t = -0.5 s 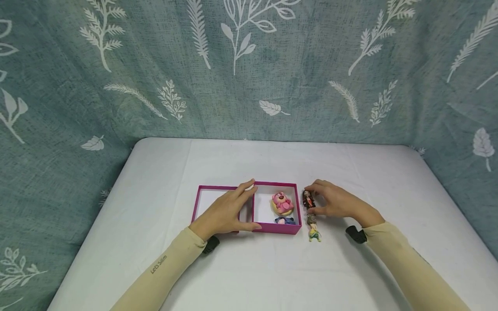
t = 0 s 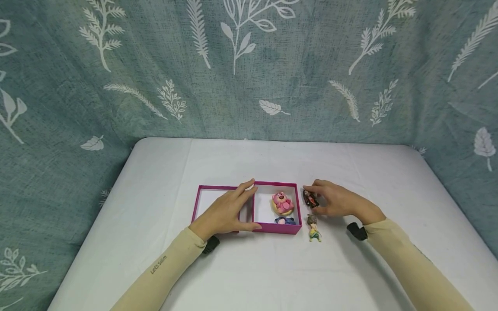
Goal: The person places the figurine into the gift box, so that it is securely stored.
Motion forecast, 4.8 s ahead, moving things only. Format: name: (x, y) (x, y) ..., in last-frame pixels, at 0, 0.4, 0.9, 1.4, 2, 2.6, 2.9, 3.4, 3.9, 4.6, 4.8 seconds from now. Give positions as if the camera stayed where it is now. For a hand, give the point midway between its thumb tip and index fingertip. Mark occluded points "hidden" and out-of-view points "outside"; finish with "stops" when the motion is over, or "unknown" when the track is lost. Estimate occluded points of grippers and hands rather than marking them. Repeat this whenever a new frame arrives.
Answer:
dark-haired figurine in red and black: (310, 199) (314, 199) (315, 197) (312, 191) (307, 189) (290, 195) (283, 197) (269, 198) (263, 201) (261, 203) (261, 204)
right hand: (312, 197) (315, 200) (316, 198) (314, 192) (309, 190) (293, 196) (287, 198) (273, 199) (268, 201) (263, 202) (264, 203)

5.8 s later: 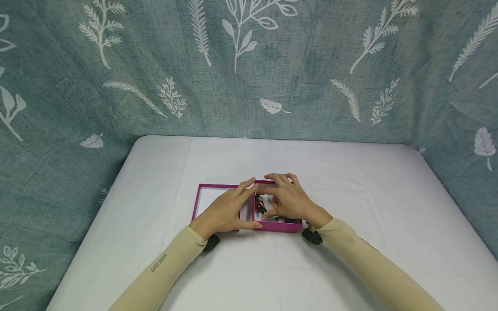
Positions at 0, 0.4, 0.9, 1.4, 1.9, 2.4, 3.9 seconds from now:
right hand: (265, 205) (264, 204) (264, 202) (263, 202) (264, 201) (266, 202) (273, 195)

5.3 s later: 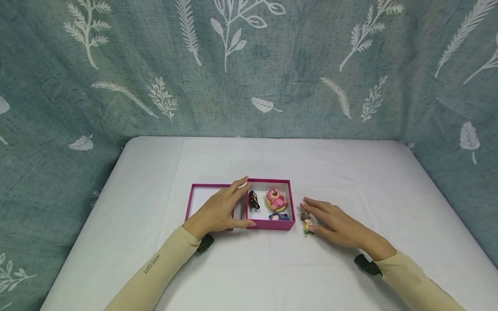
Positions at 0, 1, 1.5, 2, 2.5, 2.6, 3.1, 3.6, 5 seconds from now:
gray-headed figurine in yellow and green: (307, 222) (306, 223) (306, 222) (310, 221) (310, 221) (310, 221) (310, 221) (313, 221) (303, 204)
right hand: (309, 214) (307, 217) (308, 218) (312, 217) (309, 219) (309, 219) (311, 220) (313, 221) (304, 205)

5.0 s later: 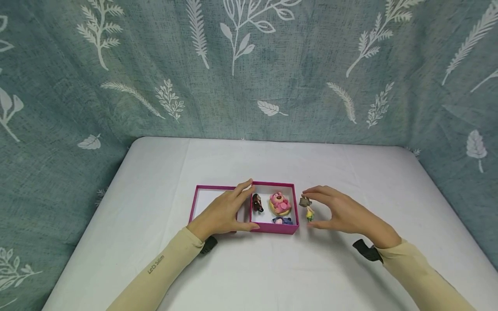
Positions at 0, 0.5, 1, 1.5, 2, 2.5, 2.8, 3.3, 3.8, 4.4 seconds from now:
gray-headed figurine in yellow and green: (307, 208) (300, 209) (294, 207) (283, 206) (270, 208) (266, 207) (266, 210) (267, 213) (271, 219) (269, 221)
right hand: (309, 209) (301, 210) (296, 208) (285, 207) (273, 209) (269, 208) (269, 211) (269, 213) stops

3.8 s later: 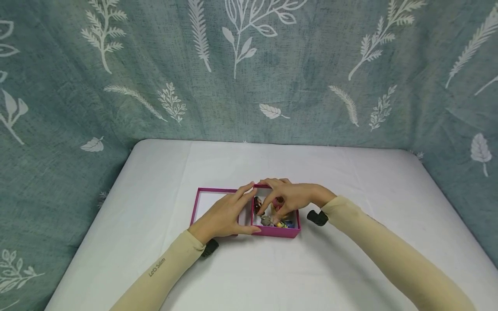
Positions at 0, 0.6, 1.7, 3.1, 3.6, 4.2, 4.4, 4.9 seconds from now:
left hand: (264, 207) (264, 208) (263, 208) (205, 194) (194, 207) (196, 210) (198, 210) (203, 212)
right hand: (271, 218) (270, 220) (271, 220) (237, 206) (227, 213) (229, 214) (232, 212) (236, 214)

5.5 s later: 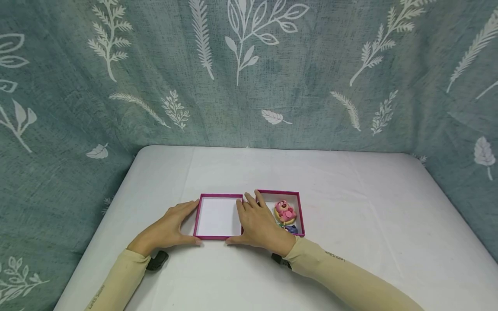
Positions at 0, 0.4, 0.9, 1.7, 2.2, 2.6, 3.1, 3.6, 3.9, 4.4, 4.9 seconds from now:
magenta gift box lid with white interior: (219, 217) (218, 215) (218, 208) (238, 196) (265, 190) (274, 188) (276, 189) (274, 177) (275, 175) (275, 179) (274, 181)
left hand: (209, 218) (208, 217) (208, 209) (225, 199) (250, 192) (258, 191) (259, 193) (256, 187) (256, 188) stops
right hand: (239, 219) (238, 217) (239, 210) (261, 198) (287, 193) (295, 191) (296, 192) (303, 180) (306, 181) (307, 190) (297, 188)

